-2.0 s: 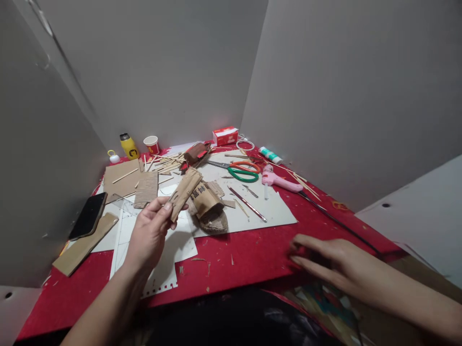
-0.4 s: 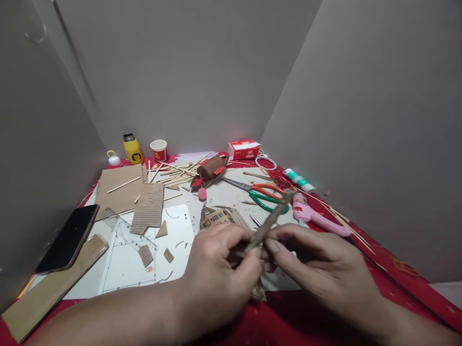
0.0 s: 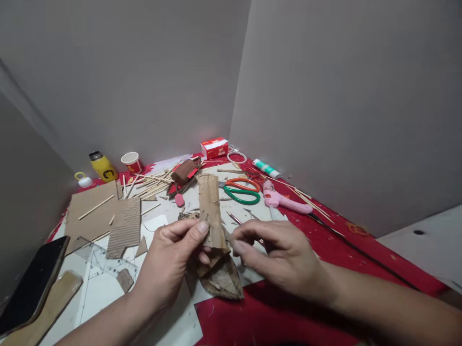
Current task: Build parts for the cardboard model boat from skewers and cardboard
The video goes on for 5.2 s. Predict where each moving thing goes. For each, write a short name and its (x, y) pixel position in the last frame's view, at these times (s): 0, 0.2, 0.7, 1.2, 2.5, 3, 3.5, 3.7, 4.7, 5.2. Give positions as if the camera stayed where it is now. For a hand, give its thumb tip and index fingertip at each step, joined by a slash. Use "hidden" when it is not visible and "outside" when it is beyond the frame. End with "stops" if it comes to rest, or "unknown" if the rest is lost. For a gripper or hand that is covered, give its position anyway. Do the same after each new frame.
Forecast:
small brown cardboard strip: (211, 213) (211, 212) (208, 215) (212, 218) (221, 230) (224, 235) (235, 236) (237, 243) (188, 199) (167, 187)
scissors with green and orange handles: (232, 188) (232, 188) (232, 188) (232, 188) (232, 188) (232, 188) (232, 188) (232, 188) (228, 187) (263, 181)
left hand: (210, 222)/(217, 232) (216, 228)/(211, 232) (224, 242)/(215, 247) (223, 243)/(215, 249) (229, 254)/(224, 259) (232, 270)/(228, 275) (242, 267)/(243, 267) (237, 254)/(238, 268) (196, 208)/(193, 205) (170, 194)/(170, 195)
right hand: (232, 241)/(235, 252) (225, 250)/(232, 255) (230, 252)/(235, 266) (245, 235)/(249, 249) (251, 277)/(240, 269) (253, 267)/(237, 269) (239, 237)/(231, 232) (242, 240)/(238, 240) (233, 188)/(232, 182) (264, 186)/(272, 186)

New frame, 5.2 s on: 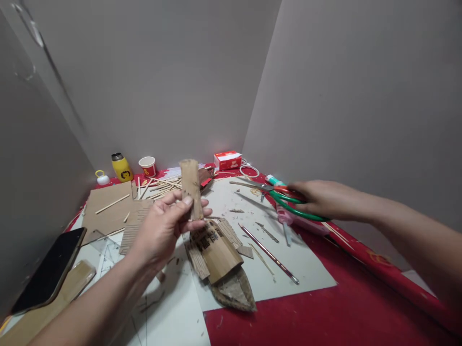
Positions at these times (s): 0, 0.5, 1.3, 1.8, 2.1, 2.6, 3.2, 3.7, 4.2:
small brown cardboard strip: (191, 190) (177, 173) (207, 188) (215, 192) (219, 192) (241, 178) (211, 177) (220, 190) (224, 193)
scissors with green and orange handles: (278, 196) (273, 210) (259, 245) (258, 247) (261, 246) (267, 221) (271, 203) (260, 225) (262, 225)
left hand: (194, 197)/(194, 197) (180, 186)/(182, 189) (207, 210)/(205, 215) (211, 210)/(206, 215) (216, 211)/(211, 216) (238, 191)/(229, 191) (219, 182)/(216, 180) (231, 197)/(226, 196) (234, 203)/(227, 201)

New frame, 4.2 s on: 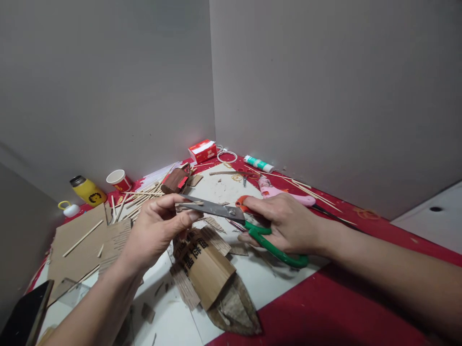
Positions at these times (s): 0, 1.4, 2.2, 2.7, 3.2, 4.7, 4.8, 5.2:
small brown cardboard strip: (189, 204) (147, 184) (188, 210) (191, 206) (192, 206) (185, 204) stops
scissors with green and orange handles: (245, 223) (250, 204) (249, 229) (252, 233) (252, 233) (248, 226) stops
left hand: (202, 213)/(196, 211) (160, 188)/(150, 179) (199, 220)/(195, 218) (197, 212)/(196, 209) (190, 203)/(188, 201) (194, 211)/(191, 207) stops
right hand: (239, 234)/(247, 220) (238, 219)/(256, 214) (237, 246)/(244, 232) (238, 245)/(245, 234) (239, 244)/(250, 237) (238, 241)/(245, 227) (239, 241)/(247, 228) (241, 243)/(248, 231)

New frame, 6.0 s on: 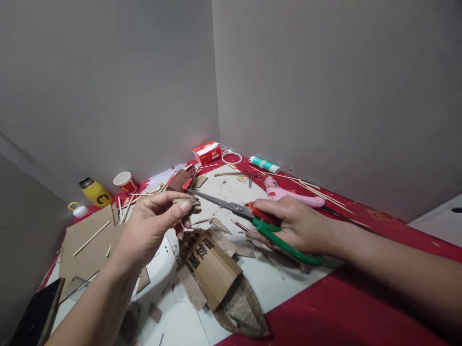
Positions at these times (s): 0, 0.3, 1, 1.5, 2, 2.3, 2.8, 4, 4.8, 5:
small brown cardboard strip: (189, 205) (185, 203) (200, 213) outside outside outside outside outside outside outside
scissors with green and orange handles: (256, 220) (248, 206) (251, 207) (258, 211) stops
left hand: (194, 206)/(195, 206) (194, 208)/(183, 202) (192, 223)/(207, 208) unknown
right hand: (247, 231)/(264, 227) (251, 210)/(254, 203) (258, 194)/(259, 197) unknown

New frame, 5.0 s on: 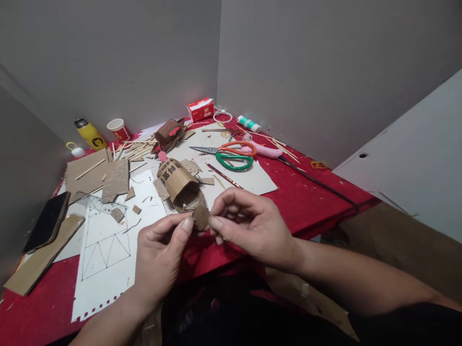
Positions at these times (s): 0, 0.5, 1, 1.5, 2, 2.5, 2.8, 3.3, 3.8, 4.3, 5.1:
small brown cardboard strip: (201, 218) (202, 220) (205, 224) (204, 228) (191, 213) (199, 220) (200, 218) (202, 217) (204, 218) (208, 220) (205, 228)
left hand: (193, 218)/(197, 218) (197, 217)/(203, 217) (201, 223)/(202, 219) (207, 226)/(209, 231) (192, 217)/(191, 212) (192, 228)/(198, 218) (195, 228)/(202, 215) (192, 233)/(203, 217) (195, 235)/(206, 220) (201, 234)/(208, 217) (200, 238)/(208, 223)
right hand: (209, 221)/(214, 218) (209, 213)/(209, 216) (214, 221)/(216, 228) (211, 233)/(213, 239) (209, 228)/(214, 239) (206, 219)/(210, 228) (208, 217)/(208, 226) (205, 224)/(207, 224) (208, 228)/(209, 225) (203, 232)/(213, 226) (208, 238)/(211, 245)

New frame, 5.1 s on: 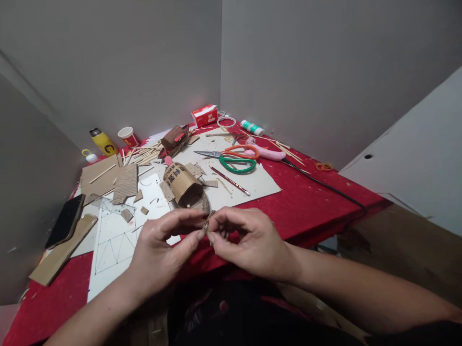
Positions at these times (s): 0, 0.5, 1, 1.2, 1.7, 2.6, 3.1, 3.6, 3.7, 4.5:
small brown cardboard strip: (207, 225) (209, 218) (207, 221) (209, 222) (203, 221) (199, 219) (199, 221) (197, 231) (196, 229) (203, 220)
left hand: (202, 234)/(209, 220) (204, 222)/(200, 218) (200, 218)/(200, 213) (210, 229)/(208, 226) (198, 237)/(205, 224) (197, 217)/(196, 215) (200, 218)/(196, 218) (197, 219)/(195, 228) (194, 217)/(193, 228) (195, 214)/(197, 225)
right hand: (209, 233)/(212, 240) (213, 231)/(214, 236) (208, 222)/(211, 219) (207, 227)/(210, 227) (200, 222)/(211, 232) (197, 215)/(205, 221) (198, 219)/(205, 224) (194, 228)/(206, 229) (194, 223)/(206, 226) (195, 217)/(208, 223)

